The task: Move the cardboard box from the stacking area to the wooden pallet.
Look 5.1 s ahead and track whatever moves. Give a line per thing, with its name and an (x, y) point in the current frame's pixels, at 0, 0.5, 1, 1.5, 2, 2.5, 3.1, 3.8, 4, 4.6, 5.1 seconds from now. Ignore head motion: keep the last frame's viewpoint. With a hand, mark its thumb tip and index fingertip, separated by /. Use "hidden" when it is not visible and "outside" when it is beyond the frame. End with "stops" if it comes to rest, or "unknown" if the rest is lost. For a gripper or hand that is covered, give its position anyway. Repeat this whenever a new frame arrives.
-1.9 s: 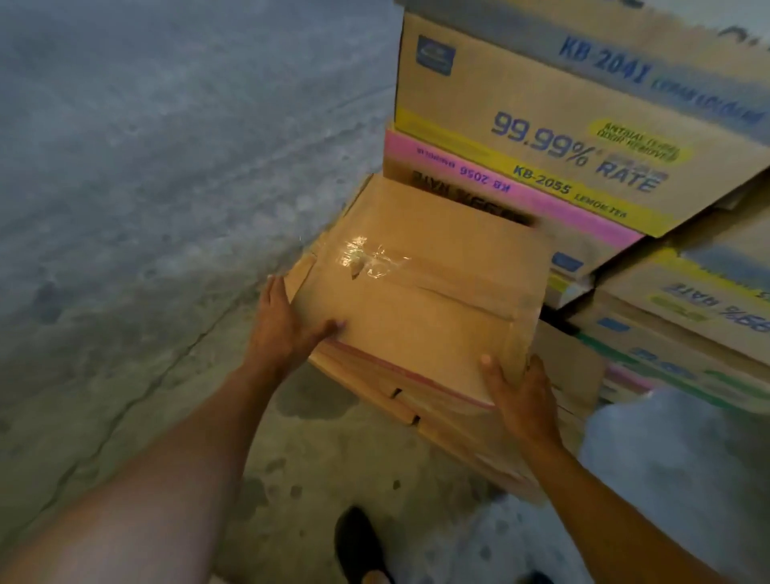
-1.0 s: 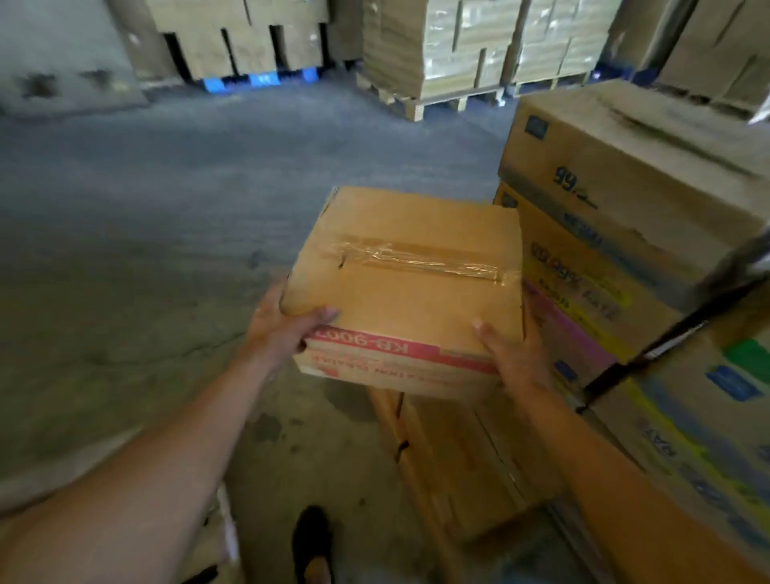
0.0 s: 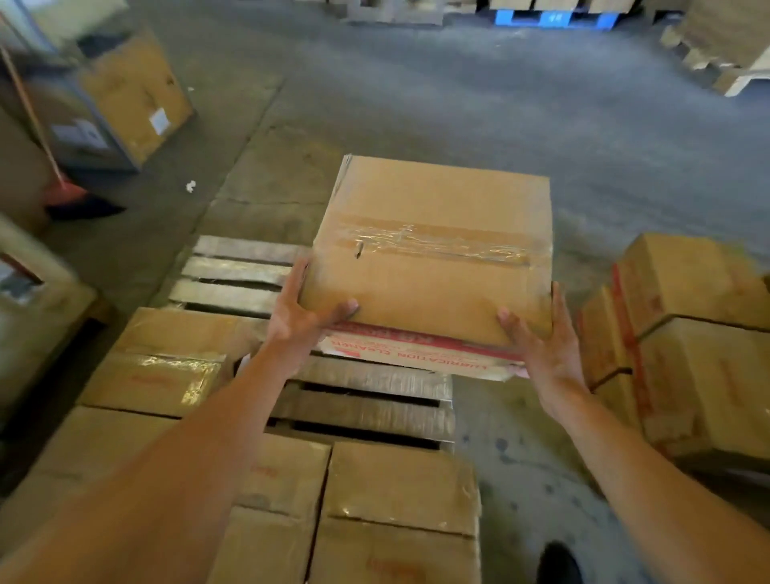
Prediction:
taped cardboard box with red stripe: (431, 259) (309, 338) (297, 364) (301, 371) (297, 373) (285, 377) stops
Glodway cardboard box: (707, 391) (707, 391) (707, 391) (707, 391) (707, 391) (707, 391) (707, 391) (707, 391) (707, 391) (759, 399) (756, 404)
left hand: (361, 304)/(314, 257) (239, 380)/(221, 347) (234, 402)/(215, 375) (238, 416)/(214, 398) (233, 422)/(210, 394) (267, 385)/(253, 361) (541, 382)/(516, 357) (717, 384)/(706, 353) (726, 356)/(723, 327) (702, 348)/(694, 325) (699, 364)/(694, 333)
right hand: (495, 306)/(548, 278) (317, 374)/(352, 359) (305, 397)/(337, 384) (306, 410)/(339, 399) (300, 417)/(331, 406) (338, 390)/(368, 378) (613, 398)/(633, 395) outside (761, 425)/outside (755, 433)/outside (759, 446)/outside

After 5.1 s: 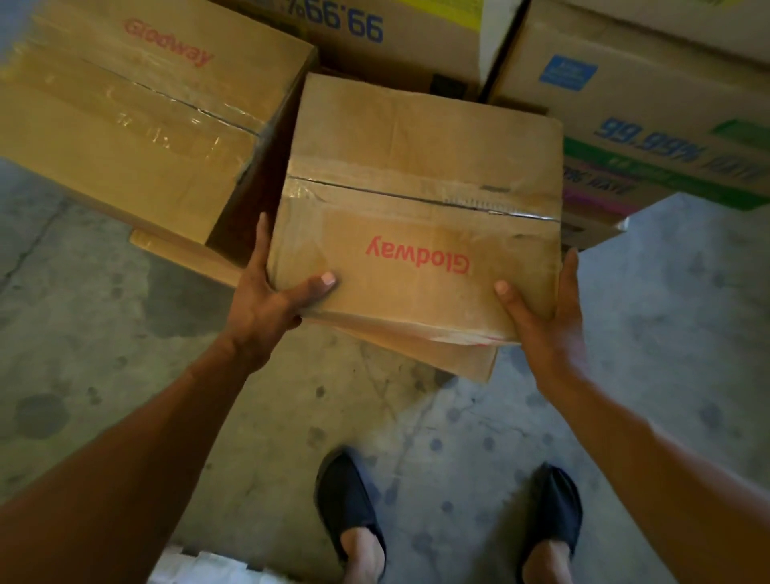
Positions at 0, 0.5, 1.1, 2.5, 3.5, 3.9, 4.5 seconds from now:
Glodway cardboard box: (421, 207) (451, 239) (395, 391) outside outside stops
left hand: (332, 276)/(264, 217) (428, 356)/(340, 306) outside outside outside outside (443, 334)/(382, 290)
right hand: (497, 280)/(573, 246) (579, 289)/(615, 211) (584, 437)/(563, 354) outside outside (519, 442)/(536, 371) (515, 313)/(536, 272)

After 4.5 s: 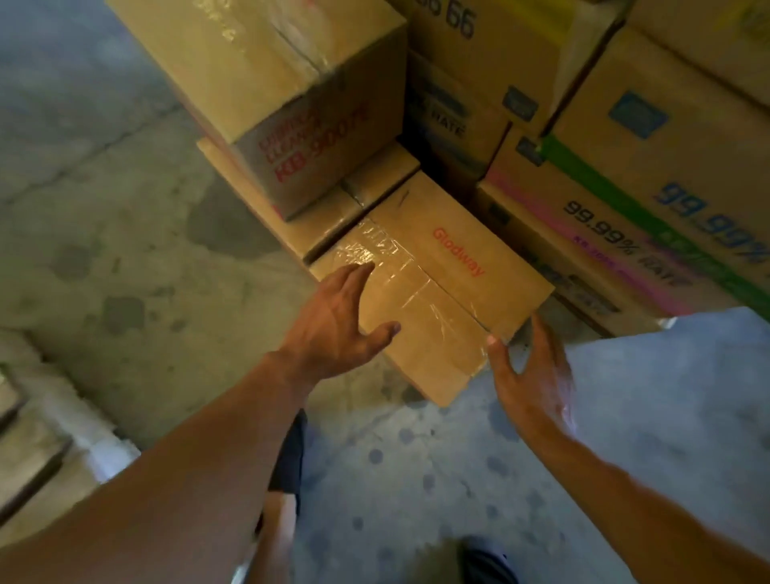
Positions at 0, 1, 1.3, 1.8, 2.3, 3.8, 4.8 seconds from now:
Glodway cardboard box with pen mark: (433, 283) (452, 301) (452, 299) (452, 303) (543, 43) hidden hidden
left hand: (402, 316)/(368, 254) (374, 320)/(359, 272) (374, 319)/(358, 268) (350, 312)/(343, 247) unknown
right hand: (489, 336)/(533, 309) (471, 372)/(528, 378) (474, 374)/(528, 377) (487, 396)/(556, 385) unknown

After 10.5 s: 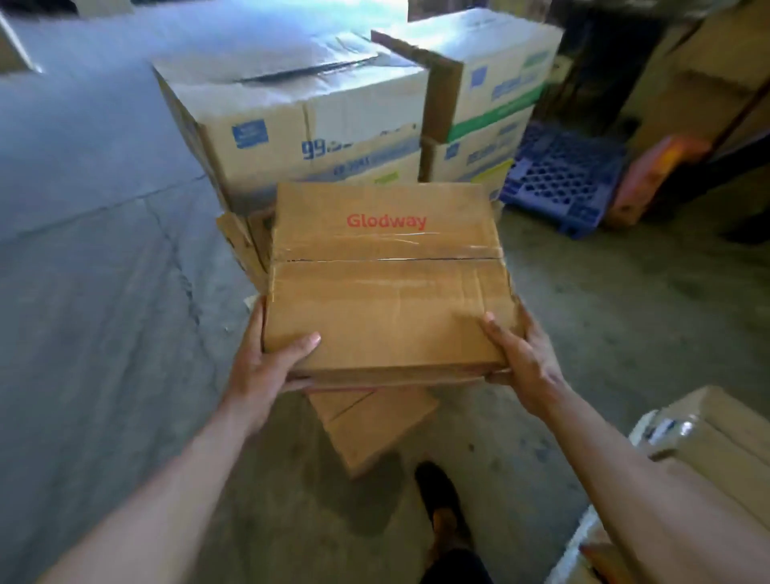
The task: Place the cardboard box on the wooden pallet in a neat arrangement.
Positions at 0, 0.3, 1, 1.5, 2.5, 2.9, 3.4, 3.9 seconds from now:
Glodway cardboard box: (387, 279) (533, 325) hidden outside outside outside outside outside
left hand: (325, 340)/(281, 293) (403, 373)/(331, 264) outside outside outside outside outside outside
right hand: (481, 311)/(506, 288) (702, 421)/(762, 374) unknown

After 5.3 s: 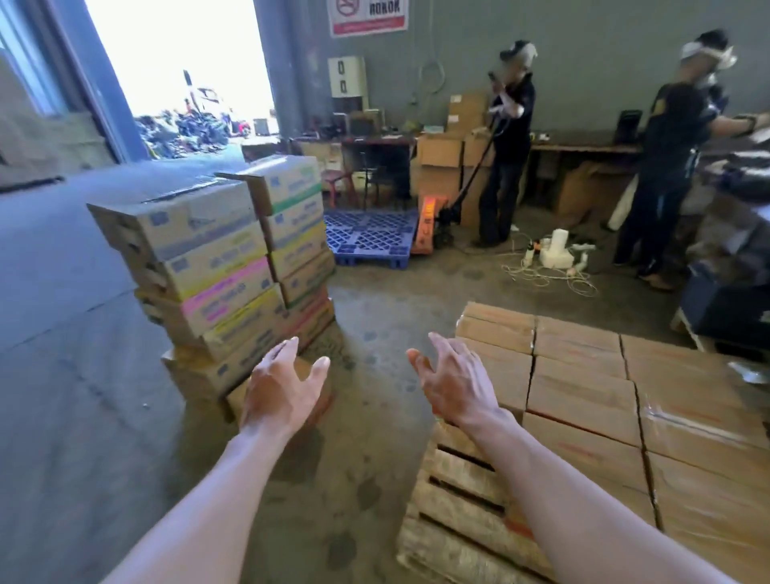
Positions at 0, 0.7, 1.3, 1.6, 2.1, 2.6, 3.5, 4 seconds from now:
cardboard box with faded Glodway logo: (283, 391) (283, 391) (283, 391) (283, 391) (283, 391) (281, 397) (307, 328) (346, 302)
left hand: (322, 356)/(292, 339) (237, 294)/(212, 290) (230, 275)/(219, 276) (246, 308)/(231, 319) (279, 396)/(260, 410) (276, 404)/(257, 419) (284, 340)/(267, 335) (318, 313)/(309, 306)
right hand: (411, 349)/(431, 333) (293, 262)/(305, 256) (268, 257)/(277, 261) (269, 282)/(278, 292) (310, 355)/(314, 353) (307, 372)/(312, 366) (323, 316)/(334, 310) (366, 305)/(383, 297)

